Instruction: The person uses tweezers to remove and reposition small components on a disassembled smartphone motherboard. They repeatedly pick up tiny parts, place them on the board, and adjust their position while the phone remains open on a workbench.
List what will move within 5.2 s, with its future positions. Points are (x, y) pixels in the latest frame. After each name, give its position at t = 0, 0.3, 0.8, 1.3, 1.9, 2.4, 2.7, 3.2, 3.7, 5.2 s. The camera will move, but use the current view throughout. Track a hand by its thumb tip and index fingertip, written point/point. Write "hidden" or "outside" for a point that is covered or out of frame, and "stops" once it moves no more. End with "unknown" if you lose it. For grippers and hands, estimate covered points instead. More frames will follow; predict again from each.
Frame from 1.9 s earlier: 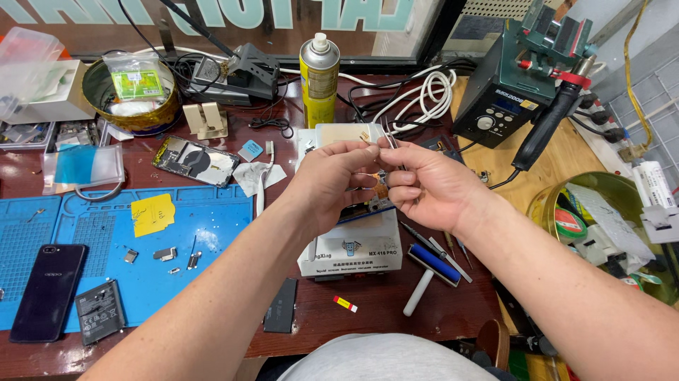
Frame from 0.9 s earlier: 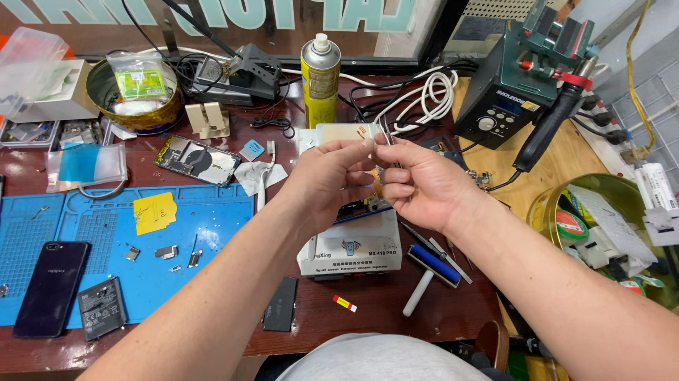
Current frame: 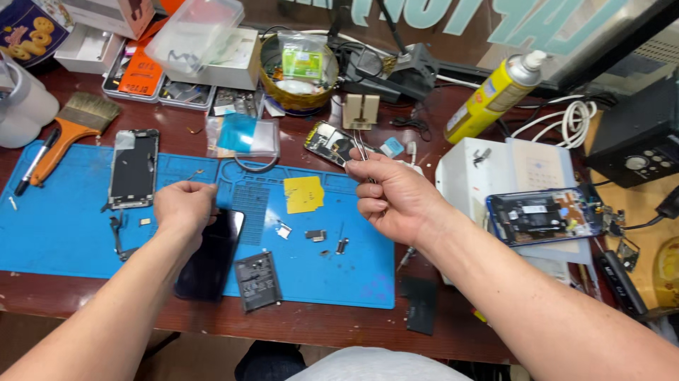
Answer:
metal tweezers: (362, 151) (357, 153) (357, 152) (379, 128) (408, 98) (417, 114) (421, 117) (440, 119) (434, 138) (433, 147)
thin copper flex cable: (338, 156) (335, 159) (335, 157) (349, 131) (366, 123) (382, 115) (390, 118) (410, 117) (426, 129) (419, 117)
thin copper flex cable: (370, 154) (370, 154) (370, 154) (370, 154) (370, 154) (370, 154) (370, 154) (370, 154) (370, 154) (412, 106)
tiny silver phone part: (199, 170) (199, 170) (236, 148) (271, 127) (367, 131) (393, 140) (396, 143) hidden hidden hidden
left hand: (216, 185)/(215, 193) (215, 183)/(208, 175) (205, 185)/(198, 182) (264, 139)/(270, 135) (359, 134)/(368, 136) (378, 139)/(381, 139) (384, 142)/(388, 142) (373, 143)/(367, 131) (373, 148)/(374, 141) (399, 121)/(383, 109)
right hand: (354, 164)/(358, 155) (350, 166)/(352, 157) (350, 168)/(352, 158) (369, 146)/(374, 132) (393, 118)/(398, 100) (404, 130)/(406, 115) (410, 135)/(412, 121) (429, 136)/(433, 123) (428, 159)/(427, 146) (424, 136)/(417, 144)

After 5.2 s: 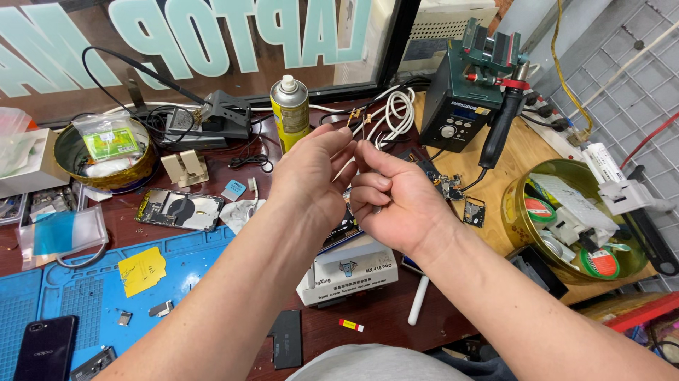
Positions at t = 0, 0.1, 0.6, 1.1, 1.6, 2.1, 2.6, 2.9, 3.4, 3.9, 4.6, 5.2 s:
metal tweezers: (380, 151) (379, 152) (383, 153) (398, 157) (399, 161) (396, 160) (388, 166) (387, 170) (405, 158) (394, 148) (387, 180) (385, 178)
thin copper flex cable: (362, 126) (361, 126) (368, 129) (384, 134) (385, 139) (380, 140) (369, 146) (366, 151) (333, 140) (343, 171) (362, 205) (358, 206)
thin copper flex cable: (352, 117) (352, 118) (345, 123) (317, 143) (323, 161) (323, 158) hidden hidden hidden (325, 157) stops
left hand: (345, 133)/(330, 123) (344, 132)/(331, 124) (338, 137)/(324, 126) (308, 154)/(307, 141) (310, 159)/(314, 156) (309, 159)/(315, 154) (357, 156)/(357, 162) (364, 160)/(365, 165) (334, 151)/(329, 154) (342, 181)/(337, 183) (355, 225)/(351, 195) (349, 220)/(347, 211)
right hand: (370, 142)/(365, 151) (369, 141)/(362, 150) (374, 145)/(367, 151) (390, 152)/(386, 156) (392, 155)/(390, 160) (388, 154)/(382, 160) (378, 157)/(375, 163) (377, 168)/(374, 169) (392, 167)/(392, 163) (373, 166)/(374, 152) (376, 201)/(370, 184) (373, 197)/(369, 185)

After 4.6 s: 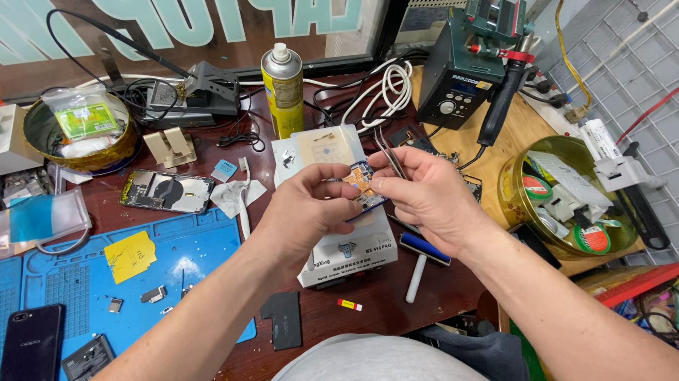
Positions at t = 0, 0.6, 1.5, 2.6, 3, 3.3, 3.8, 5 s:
metal tweezers: (392, 160) (389, 158) (391, 156) (389, 164) (387, 164) (385, 162) (387, 159) (397, 143)
left hand: (357, 207)/(352, 176) (350, 202)/(347, 193) (362, 197)/(358, 191) (362, 208)/(349, 184) (355, 201)/(350, 193) (348, 193)/(346, 197) (339, 189)/(338, 195) (342, 185)/(342, 190)
right hand: (379, 183)/(373, 165) (377, 179)/(372, 165) (378, 178)/(373, 159) (376, 183)/(370, 168) (373, 184)/(368, 168) (371, 181)/(366, 166) (371, 177)/(369, 166) (394, 156)/(387, 160)

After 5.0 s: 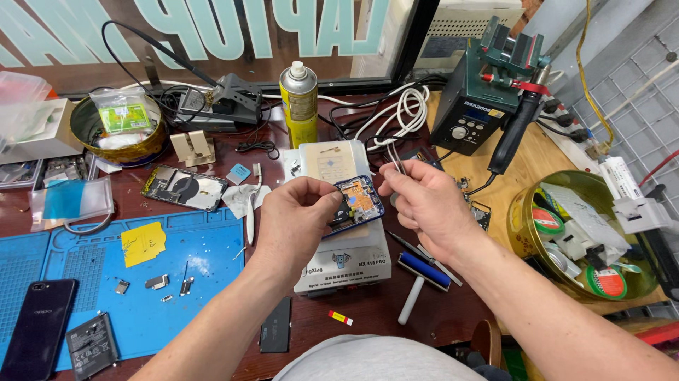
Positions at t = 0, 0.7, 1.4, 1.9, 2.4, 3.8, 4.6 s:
metal tweezers: (396, 160) (401, 136) (368, 134) (366, 136) (362, 132) (361, 137) (383, 148)
thin copper flex cable: (351, 190) (335, 163) (337, 158) (339, 157) (335, 160) stops
left hand: (339, 195)/(339, 200) (324, 168)/(320, 170) (326, 161)/(317, 162) (326, 160)/(321, 163) (325, 163)/(323, 168) stops
right hand: (391, 172)/(385, 175) (390, 147)/(386, 148) (355, 150)/(353, 137) (353, 154)/(350, 139) (349, 139)/(348, 128) (354, 144)/(350, 130) (369, 156)/(366, 149)

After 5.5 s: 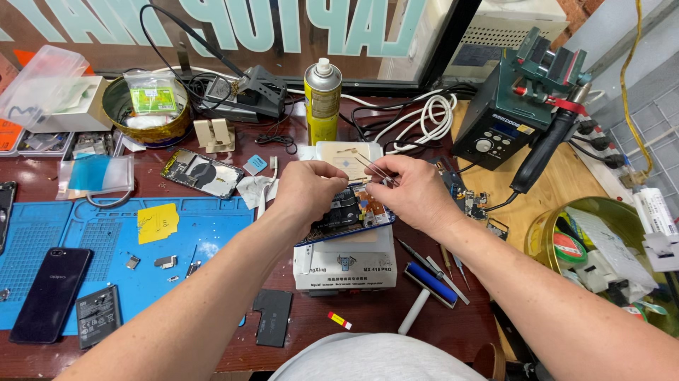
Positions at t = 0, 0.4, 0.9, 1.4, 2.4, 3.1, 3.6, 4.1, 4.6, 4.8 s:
metal tweezers: (378, 170) (377, 172) (376, 172) (378, 172) (377, 170) (380, 167) (381, 167) (416, 144) (396, 148) (394, 149)
thin copper flex cable: (358, 181) (358, 181) (357, 181) (358, 179) (359, 184) (358, 182) (358, 181) (353, 172) (361, 166) (359, 166)
left hand: (345, 184)/(345, 184) (346, 183)/(346, 184) (346, 183)/(345, 183) (344, 181)/(344, 182) (349, 179)/(348, 186) (350, 178)/(349, 187) (348, 179)/(349, 186) (341, 173)/(341, 180) (346, 165)/(344, 163) (347, 166)/(343, 165)
right hand: (369, 188)/(371, 174) (369, 188)/(370, 177) (366, 185)/(368, 177) (370, 187)/(367, 166) (368, 183)/(369, 177) (367, 184)/(366, 177) (366, 183)/(366, 178) (396, 154)/(397, 157) (381, 163)/(376, 165) (378, 166)/(371, 166)

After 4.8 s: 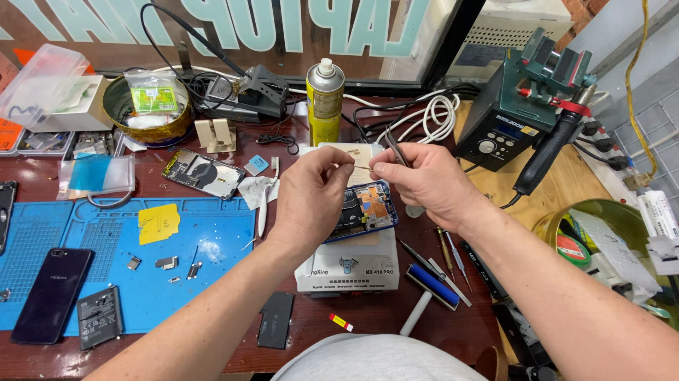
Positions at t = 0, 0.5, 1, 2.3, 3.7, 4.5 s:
metal tweezers: (397, 150) (402, 150) (395, 154) (392, 157) (389, 164) (413, 151)
thin copper flex cable: (362, 167) (366, 168) (363, 170) (362, 175) (364, 183) hidden
left hand: (350, 167)/(346, 165) (351, 171)/(348, 169) (349, 170)/(348, 172) (351, 178)/(353, 190) (354, 185)/(351, 170) (329, 169)/(324, 152)
right hand: (381, 167)/(374, 167) (381, 172)/(377, 166) (375, 175)/(370, 165) (372, 177)/(368, 168) (370, 188)/(368, 178) (392, 161)/(391, 158)

